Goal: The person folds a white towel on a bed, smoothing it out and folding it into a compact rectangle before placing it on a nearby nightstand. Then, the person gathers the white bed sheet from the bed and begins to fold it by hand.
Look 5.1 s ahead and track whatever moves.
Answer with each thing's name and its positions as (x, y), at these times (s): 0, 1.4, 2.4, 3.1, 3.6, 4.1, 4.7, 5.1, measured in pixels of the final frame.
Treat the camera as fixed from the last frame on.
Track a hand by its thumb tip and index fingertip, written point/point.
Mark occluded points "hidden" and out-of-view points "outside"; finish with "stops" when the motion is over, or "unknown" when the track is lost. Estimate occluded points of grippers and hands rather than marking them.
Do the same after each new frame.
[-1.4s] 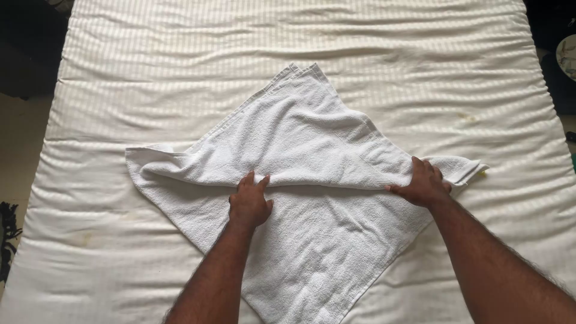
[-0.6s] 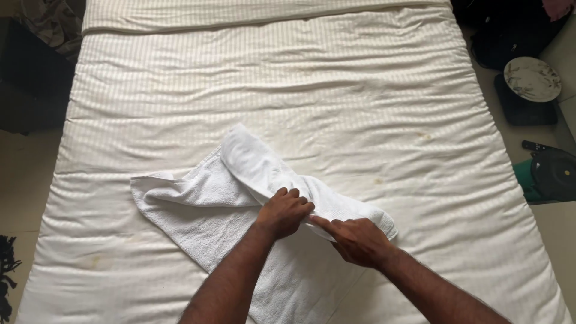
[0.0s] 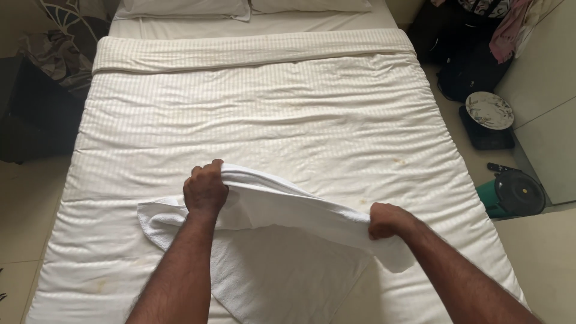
white towel: (288, 234) (253, 139) (268, 55) (288, 139) (300, 190) (304, 216) (288, 191) (290, 187)
left hand: (219, 174)/(220, 163) (122, 66)/(100, 38) unknown
right hand: (377, 235)/(379, 229) (392, 52)/(394, 41) (413, 10)/outside (400, 222)/(396, 223) (419, 304)/(417, 304) outside (383, 201)/(388, 204) (374, 187)/(380, 187)

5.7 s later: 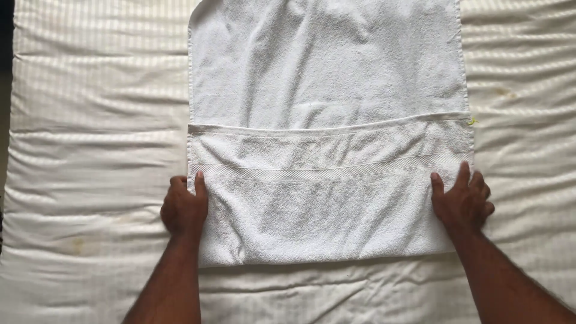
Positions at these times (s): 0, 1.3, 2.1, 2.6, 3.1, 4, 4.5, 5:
white towel: (330, 131) (318, 184) (312, 113) (316, 111) (312, 117) (312, 180) (309, 180) (307, 169)
right hand: (432, 179)/(462, 165) outside (497, 106)/(488, 114) (444, 182)/(467, 184) (453, 194)/(458, 205) (447, 290)/(460, 294) (422, 215)/(455, 190) (415, 183)/(418, 163)

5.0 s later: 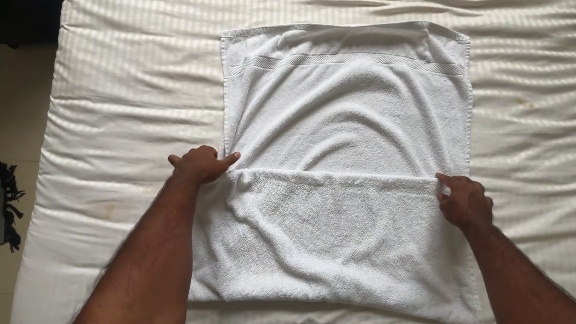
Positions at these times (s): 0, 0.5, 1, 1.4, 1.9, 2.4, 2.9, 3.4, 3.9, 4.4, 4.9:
white towel: (340, 171) (337, 169) (338, 171) (336, 173) (334, 168) (337, 167) (342, 179) (341, 186) (339, 193) (346, 206) (342, 204)
left hand: (235, 158)/(214, 165) (207, 151)/(203, 136) (182, 142)/(176, 136) (213, 177)/(197, 163) (194, 170)/(189, 168) (189, 175)/(185, 172) (203, 265)/(197, 269) (188, 307)/(187, 301) (180, 318)/(176, 311) (243, 265)/(218, 248) (299, 238)/(282, 200)
right hand: (437, 193)/(441, 174) (438, 194)/(445, 186) (454, 191)/(460, 188) (469, 190)/(472, 189) (465, 184)/(479, 173) (466, 183)/(481, 188) (463, 283)/(475, 295) (476, 323)/outside outside (445, 280)/(477, 258) (375, 238)/(391, 198)

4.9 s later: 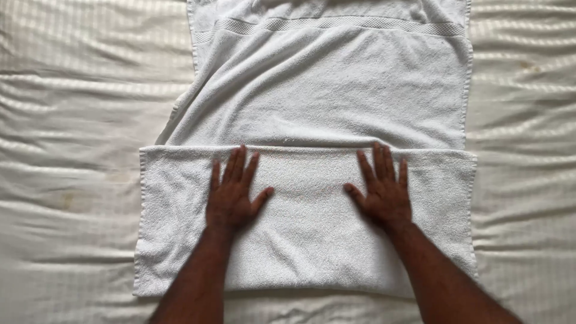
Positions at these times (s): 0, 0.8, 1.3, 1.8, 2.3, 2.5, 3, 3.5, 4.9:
white towel: (315, 155) (310, 165) (310, 159) (304, 172) (309, 174) (313, 176) (306, 183) (310, 188) (311, 167)
left hand: (272, 189)/(254, 152) (296, 228)/(282, 196) (220, 227)/(190, 195) (273, 185)/(252, 152) (215, 157)/(189, 132) (169, 165)/(133, 151) (278, 262)/(263, 221) (188, 259)/(145, 236) (141, 224)/(153, 215)
right hand: (347, 187)/(364, 149) (309, 240)/(318, 207) (383, 227)/(405, 192) (316, 181)/(336, 146) (363, 168)/(384, 134) (411, 168)/(446, 144) (318, 254)/(337, 214) (400, 257)/(433, 229) (468, 222)/(468, 212)

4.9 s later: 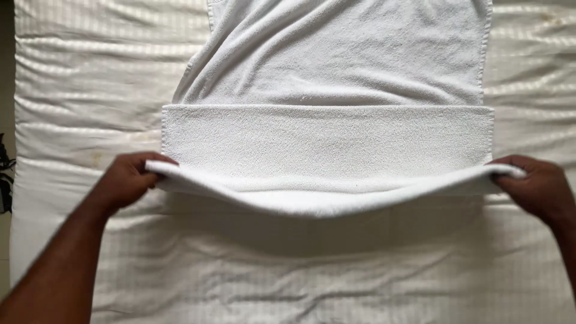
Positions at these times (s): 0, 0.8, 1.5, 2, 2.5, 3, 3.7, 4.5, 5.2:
white towel: (330, 117) (337, 91) (336, 165) (338, 169) (338, 160) (333, 161) (334, 154) (327, 153) (331, 147)
left hand: (161, 174)/(172, 166) (163, 119)/(149, 118) (185, 225)/(181, 223) (214, 146)/(198, 142) (194, 86)/(199, 94) (171, 63)/(174, 76) (187, 74)/(150, 53) (152, 127)/(148, 146) (189, 177)/(172, 161)
right hand: (491, 175)/(491, 165) (496, 139)/(503, 151) (486, 225)/(487, 241) (468, 189)/(479, 195) (476, 104)/(484, 114) (489, 70)/(496, 86) (476, 79)/(509, 62) (486, 136)/(488, 154) (474, 177)/(483, 177)

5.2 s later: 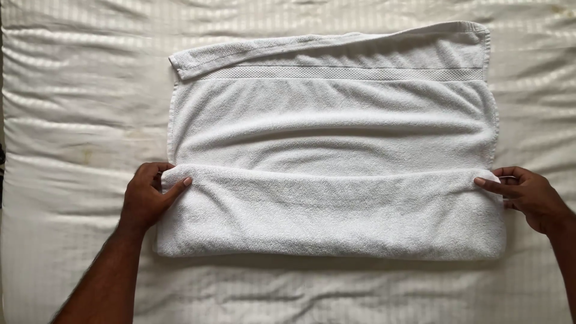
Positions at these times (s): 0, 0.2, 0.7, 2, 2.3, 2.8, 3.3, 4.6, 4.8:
white towel: (333, 151) (333, 152) (337, 141) (351, 83) (337, 88) (331, 91) (342, 91) (338, 145) (337, 141)
left hand: (190, 182)/(173, 166) (192, 186)/(176, 171) (160, 128)/(150, 119) (161, 22)/(144, 25) (285, 88)/(254, 49) (252, 134)/(210, 93) (179, 132)/(154, 133) (304, 116)/(283, 85) (260, 105)/(222, 73)
right hand: (480, 181)/(489, 180) (479, 188)/(489, 179) (571, 130)/(566, 126) (514, 1)/outside (351, 98)/(376, 63) (379, 156)/(399, 111) (514, 121)/(541, 130) (334, 128)/(349, 94) (389, 120)/(410, 80)

